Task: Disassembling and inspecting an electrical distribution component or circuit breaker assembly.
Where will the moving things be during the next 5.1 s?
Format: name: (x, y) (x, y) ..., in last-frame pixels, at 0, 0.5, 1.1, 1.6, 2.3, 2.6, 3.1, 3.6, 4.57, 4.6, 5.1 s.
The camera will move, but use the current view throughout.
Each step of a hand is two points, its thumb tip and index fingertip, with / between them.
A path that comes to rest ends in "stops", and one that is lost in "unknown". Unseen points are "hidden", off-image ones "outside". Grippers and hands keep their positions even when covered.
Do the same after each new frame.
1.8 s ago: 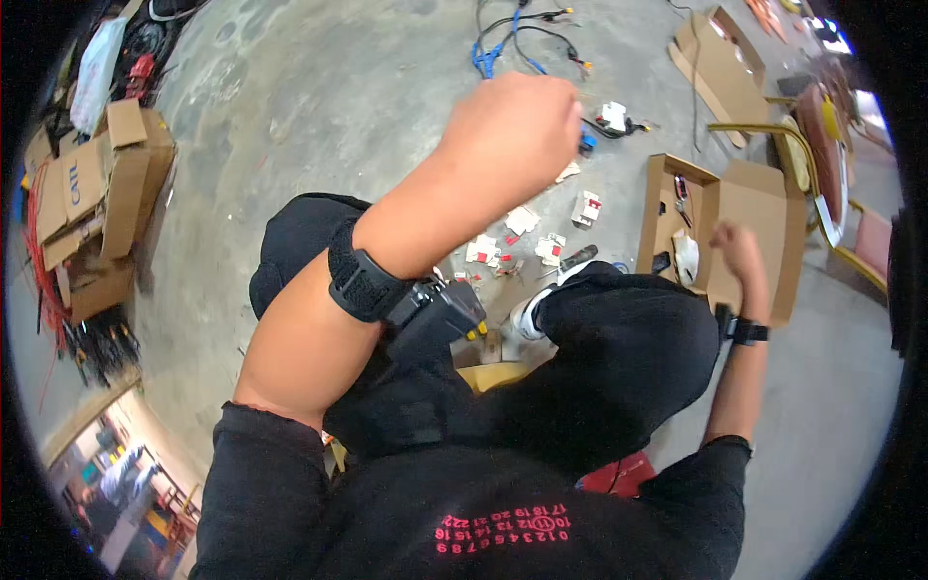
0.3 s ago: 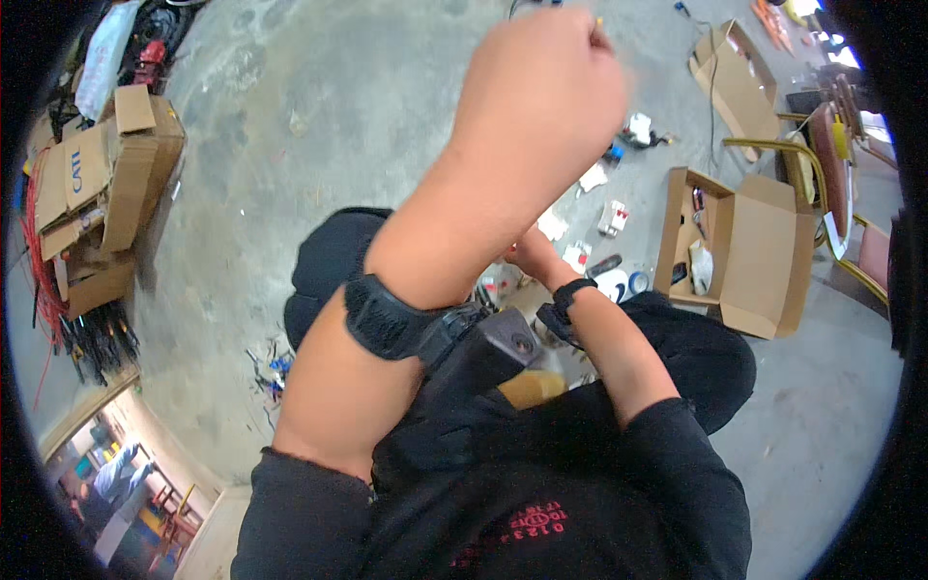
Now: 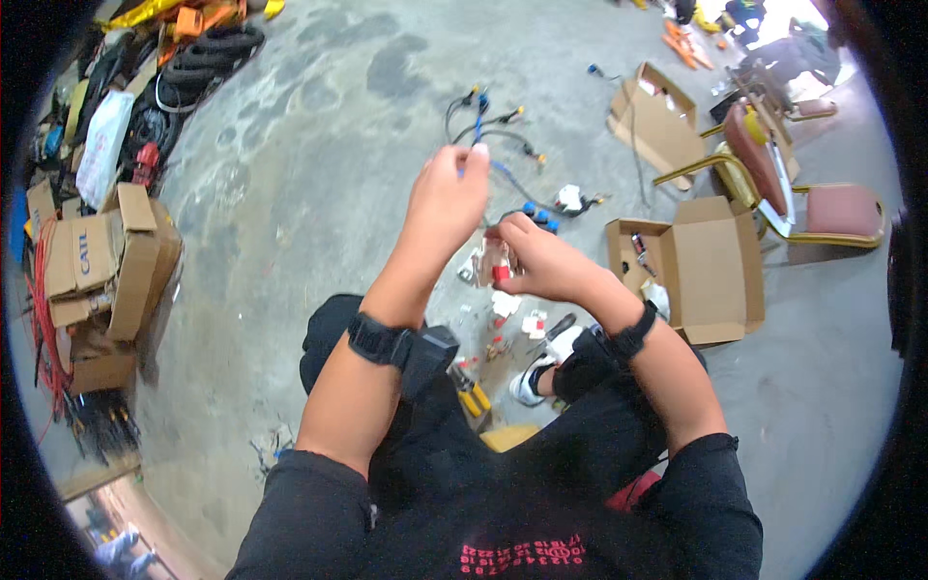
white circuit breaker housing with red lever: (496, 262) (561, 276) (540, 246) (542, 237) (565, 239) (558, 240) (557, 245) (566, 245) (555, 235) stops
left hand: (479, 147)/(467, 153) (538, 187)/(584, 227) (487, 177)/(557, 212) (543, 242)/(538, 189) (572, 256)/(539, 181) (573, 261)/(556, 194) (573, 268)/(563, 204) (581, 271)/(567, 201) (557, 229)/(553, 194) (551, 219)/(552, 193) (560, 269)/(553, 194)
right hand: (503, 283)/(492, 236) (572, 299)/(576, 208) (585, 227)/(559, 198) (569, 218)/(539, 181) (607, 223)/(563, 200) (592, 243)/(583, 203) (577, 260)/(576, 218) (609, 225)/(585, 199) (585, 231)/(564, 208) (583, 231)/(562, 208) (570, 248)/(566, 208)

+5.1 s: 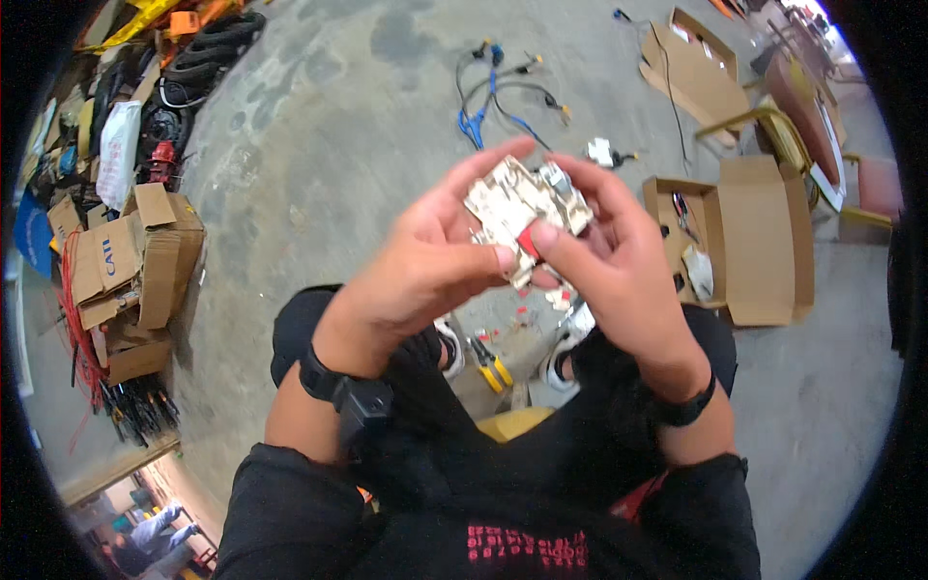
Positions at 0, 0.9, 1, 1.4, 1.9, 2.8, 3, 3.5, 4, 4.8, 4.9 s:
white circuit breaker housing with red lever: (525, 212) (521, 215) (523, 214) (518, 212) (497, 177) (422, 201) (424, 193) (416, 189) (474, 212) (502, 243) (498, 242)
metal trip mechanism with copper coil: hidden hidden hidden hidden hidden hidden hidden (564, 166) (575, 203) (572, 221) (572, 222)
left hand: (520, 259)/(527, 152) (539, 238)/(534, 159) (538, 239)/(536, 158) (532, 231)/(532, 162) (495, 198)/(495, 139) (417, 229)/(437, 158) (437, 213)/(448, 143) (428, 212)/(425, 164) (480, 232)/(481, 194) (518, 261)/(521, 217) (515, 261)/(518, 217)
right hand: (542, 226)/(547, 169) (538, 231)/(539, 171) (539, 230)/(539, 172) (556, 207)/(548, 165) (536, 243)/(536, 227) (540, 284)/(544, 279) (528, 208)/(516, 194) (578, 176)/(571, 140) (587, 200)/(568, 157) (578, 202)/(578, 160) (578, 203)/(576, 162)

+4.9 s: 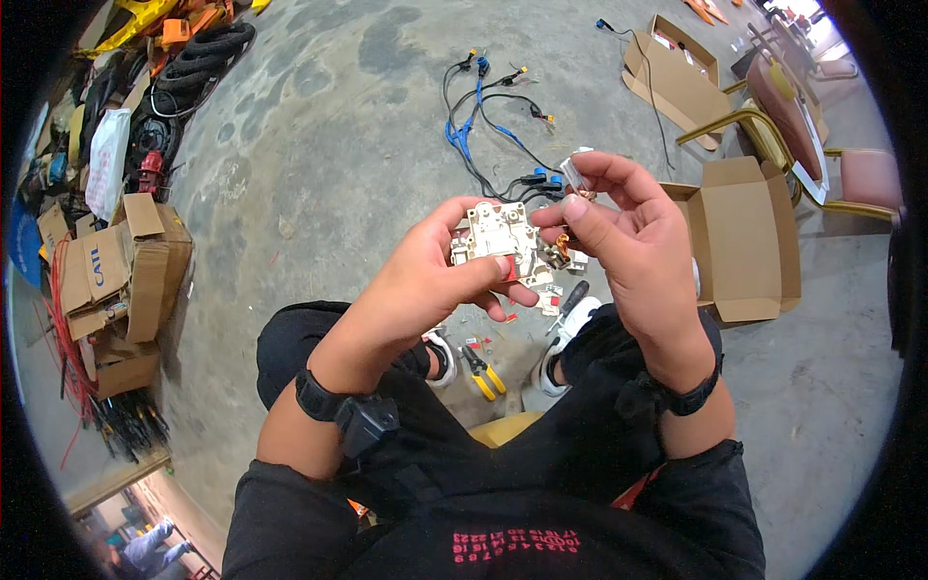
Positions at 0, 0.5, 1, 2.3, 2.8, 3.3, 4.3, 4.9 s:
white circuit breaker housing with red lever: (496, 242) (499, 246) (509, 245) (516, 238) (524, 251) (523, 253) (508, 250) (510, 243)
metal trip mechanism with copper coil: (567, 219) (590, 229) (601, 209) (612, 203) (594, 206) (591, 204) (562, 244) (570, 262)
left hand: (513, 259)/(513, 218) (511, 265)/(509, 219) (520, 266)/(512, 216) (523, 253)/(514, 203) (544, 273)/(543, 217) (539, 270)/(538, 215) (532, 269)/(532, 213) (528, 263)/(525, 204)
right hand: (573, 200)/(569, 164) (603, 191)/(570, 157) (618, 208)/(596, 148) (625, 171)/(605, 136) (604, 198)/(604, 143) (595, 202)/(605, 144) (562, 244)/(553, 193) (572, 261)/(553, 207)

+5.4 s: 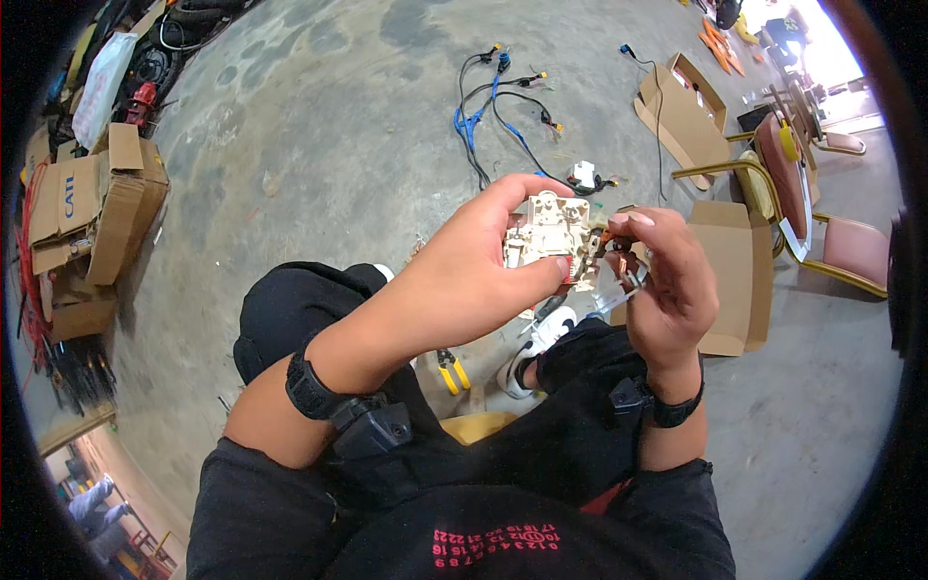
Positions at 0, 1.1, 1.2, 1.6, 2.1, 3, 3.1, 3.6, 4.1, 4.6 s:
metal trip mechanism with copper coil: (616, 255) (631, 254) (633, 252) (653, 245) (671, 230) (626, 260) (623, 258) (613, 265) (617, 276) (620, 277)
left hand: (569, 263)/(569, 200) (568, 265)/(563, 198) (570, 265)/(565, 199) (567, 267)/(567, 203) (567, 268)/(567, 199) (559, 255)/(555, 182) (561, 258)/(560, 184) (553, 264)/(557, 182) (557, 270)/(560, 190) (560, 270)/(570, 202)
right hand: (623, 263)/(628, 218) (610, 244)/(623, 207) (606, 242)/(624, 205) (624, 235)/(642, 201) (685, 227)/(664, 195) (593, 245)/(613, 223) (591, 246)/(609, 224) (588, 249)/(605, 231) (590, 255)/(607, 238) (596, 260)/(612, 240)

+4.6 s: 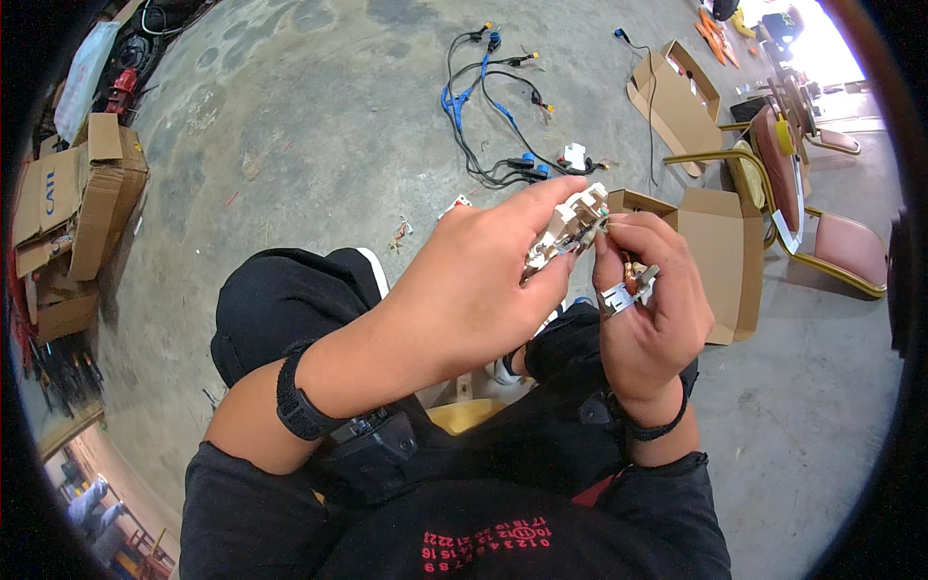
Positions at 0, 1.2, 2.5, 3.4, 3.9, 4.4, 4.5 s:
white circuit breaker housing with red lever: (567, 226) (546, 221) (550, 225) (551, 233) (558, 234) stops
metal trip mechanism with copper coil: (626, 268) (651, 264) (637, 270) (613, 270) (604, 275) stops
left hand: (562, 259)/(573, 184) (566, 251)/(564, 186) (562, 210)/(561, 188) (515, 137)/(578, 202) stops
right hand: (600, 248)/(620, 228) (624, 235)/(645, 215) (603, 253)/(626, 227) (576, 258)/(600, 232) (573, 262)/(594, 244) stops

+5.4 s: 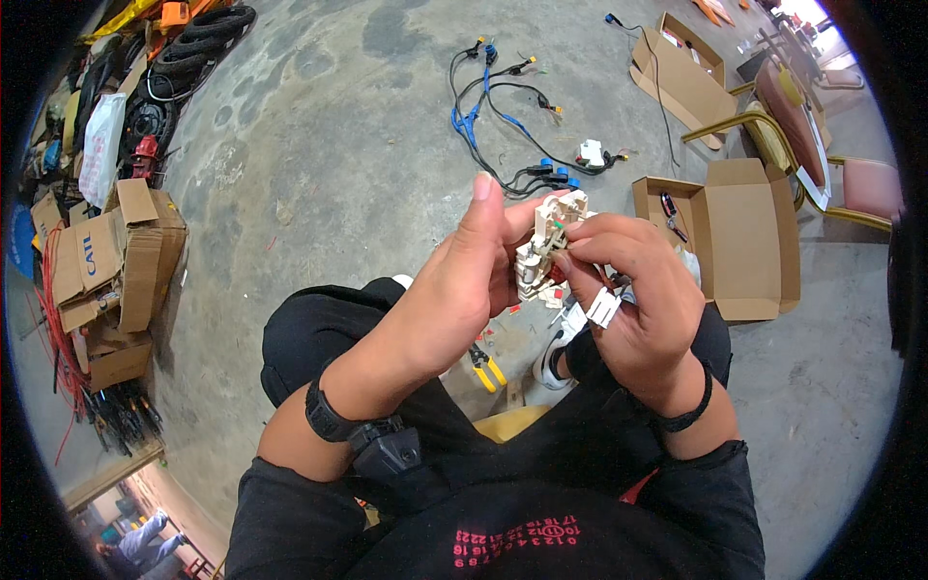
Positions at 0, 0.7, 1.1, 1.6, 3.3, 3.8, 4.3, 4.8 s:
metal trip mechanism with copper coil: (600, 275) (599, 277) (601, 272) (618, 271) (605, 275) (602, 275) (603, 272) (582, 306)
left hand: (477, 165)/(573, 206) (484, 171)/(576, 205) (471, 167)/(572, 200) (492, 189)/(575, 190) (570, 278)/(576, 209) (568, 273)/(575, 204) (566, 264)/(572, 196) (558, 276)/(563, 205)
right hand: (566, 267)/(580, 246) (568, 270)/(577, 248) (565, 262)/(583, 240) (577, 258)/(600, 237) (577, 261)/(587, 238) (571, 260)/(580, 233) (577, 259)/(584, 230) (570, 287)/(565, 256)

